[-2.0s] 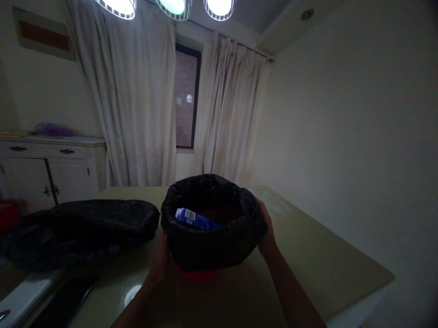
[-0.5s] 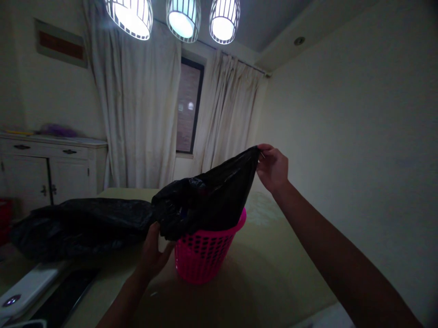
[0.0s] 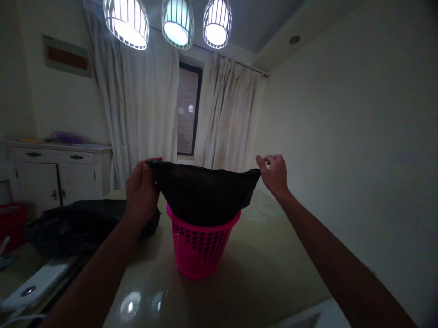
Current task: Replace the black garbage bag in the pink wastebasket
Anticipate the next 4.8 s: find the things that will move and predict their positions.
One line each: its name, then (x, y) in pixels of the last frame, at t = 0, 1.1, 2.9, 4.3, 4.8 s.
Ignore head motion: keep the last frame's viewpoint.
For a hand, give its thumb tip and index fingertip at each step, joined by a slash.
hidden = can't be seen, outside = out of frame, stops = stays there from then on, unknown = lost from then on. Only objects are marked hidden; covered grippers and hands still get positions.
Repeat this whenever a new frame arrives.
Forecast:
black garbage bag with trash: (205, 196) (210, 206) (209, 208) (203, 212) (202, 208)
left hand: (148, 162)/(160, 161) (190, 172)/(188, 180) unknown
right hand: (254, 157)/(257, 165) (233, 183)/(229, 179) (220, 168)/(220, 177) (196, 207)/(194, 198) (217, 187)/(217, 197)

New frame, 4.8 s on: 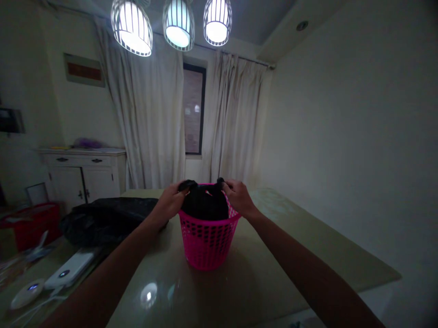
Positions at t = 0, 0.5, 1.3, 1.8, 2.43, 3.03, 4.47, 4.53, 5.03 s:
black garbage bag with trash: (205, 203) (202, 208) (291, 141) (285, 183) (278, 235) stops
empty black garbage bag: (106, 221) (106, 221) (106, 221) (110, 221) (169, 165) (207, 187) (206, 198) (206, 203) (202, 208)
left hand: (192, 187)/(193, 192) (181, 203)/(177, 190) (151, 219)/(151, 211) (136, 207)/(138, 206) (197, 133)/(200, 128) (174, 197)/(179, 187) (178, 220)/(182, 215) (176, 228)/(178, 225) (169, 197)/(174, 197)
right hand: (221, 184)/(221, 193) (218, 188)/(216, 183) (308, 146)/(313, 143) unknown

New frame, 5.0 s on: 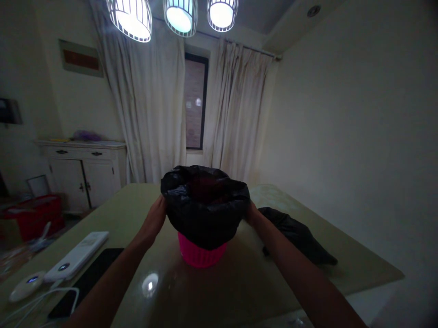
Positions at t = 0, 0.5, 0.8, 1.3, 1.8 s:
empty black garbage bag: (205, 205) (201, 212) (201, 218) (203, 223) (204, 225)
left hand: (170, 192)/(175, 192) (170, 195)/(169, 199) (173, 207)/(173, 209) (175, 218)/(174, 218) (173, 218)/(179, 217)
right hand: (236, 194)/(234, 198) (224, 220)/(221, 220) (224, 228)/(222, 225) (229, 225)/(227, 224) (228, 224)/(226, 225)

